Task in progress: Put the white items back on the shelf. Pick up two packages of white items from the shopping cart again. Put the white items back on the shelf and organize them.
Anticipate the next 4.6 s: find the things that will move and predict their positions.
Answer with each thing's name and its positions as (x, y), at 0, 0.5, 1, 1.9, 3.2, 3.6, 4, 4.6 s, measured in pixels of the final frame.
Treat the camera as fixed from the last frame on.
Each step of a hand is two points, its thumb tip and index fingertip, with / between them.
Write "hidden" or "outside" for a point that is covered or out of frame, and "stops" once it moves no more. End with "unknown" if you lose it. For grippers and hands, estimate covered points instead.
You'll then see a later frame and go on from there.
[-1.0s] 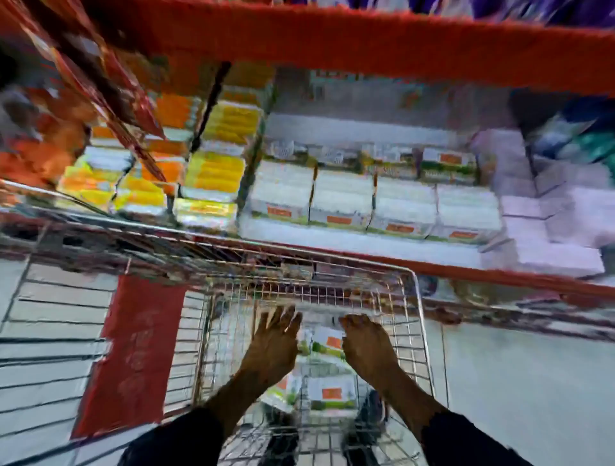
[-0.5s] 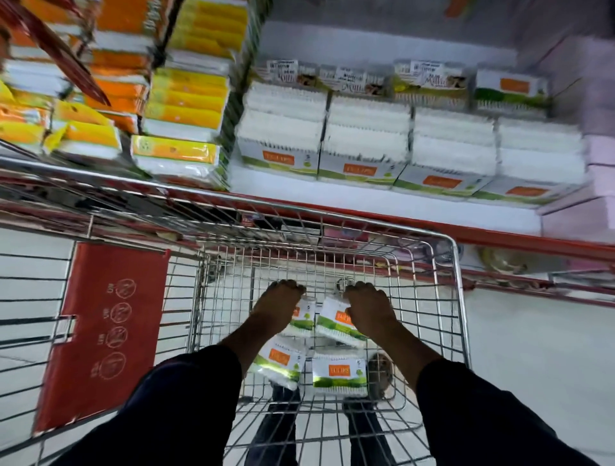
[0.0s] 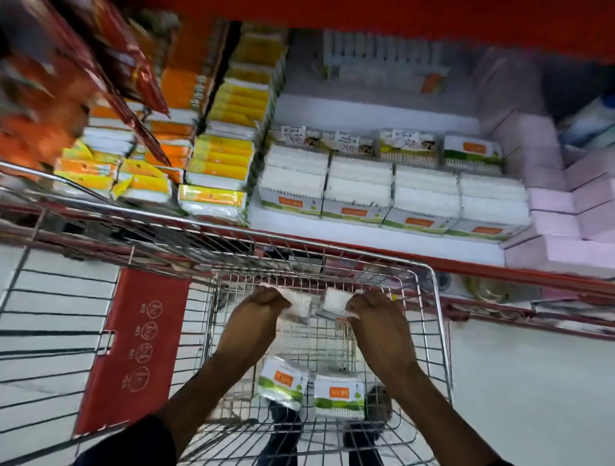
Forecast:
white cotton swab pack: (288, 305) (276, 206) (285, 210) stops
white cotton swab pack: (344, 305) (355, 213) (350, 221) (356, 222) stops
white cotton swab pack: (283, 382) (283, 382) (283, 382) (283, 382) (294, 325) (373, 260) (464, 230) (438, 232)
white cotton swab pack: (339, 396) (339, 396) (339, 396) (339, 396) (354, 330) (471, 268) (538, 239) (501, 241)
left hand: (262, 324)/(286, 309) (257, 226)/(275, 209) (268, 228)/(289, 212) (301, 285)/(301, 241) (272, 344)/(293, 331) (351, 282)/(373, 262) (442, 253)/(465, 234) (422, 247)/(446, 232)
right hand: (361, 334)/(351, 317) (369, 235)/(364, 220) (366, 237)/(355, 223) (349, 272)/(355, 230) (376, 357)/(364, 341) (496, 311)/(485, 284) (565, 269)/(556, 246) (528, 271)/(512, 248)

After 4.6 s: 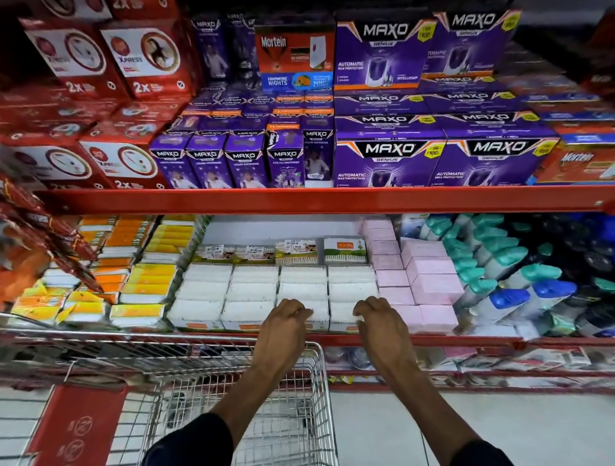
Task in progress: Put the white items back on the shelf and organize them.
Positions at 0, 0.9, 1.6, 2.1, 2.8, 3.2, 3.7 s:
left hand: (293, 329)/(310, 314) (294, 331)/(309, 316) (223, 327)/(228, 311) (193, 330)/(204, 315) (213, 349)/(202, 310) (276, 351)/(271, 311) (302, 349)/(297, 312)
right hand: (372, 336)/(357, 319) (357, 324)/(348, 317) (280, 328)/(271, 314) (253, 325)/(243, 321) (228, 347)/(238, 309) (295, 346)/(311, 305) (322, 343)/(341, 304)

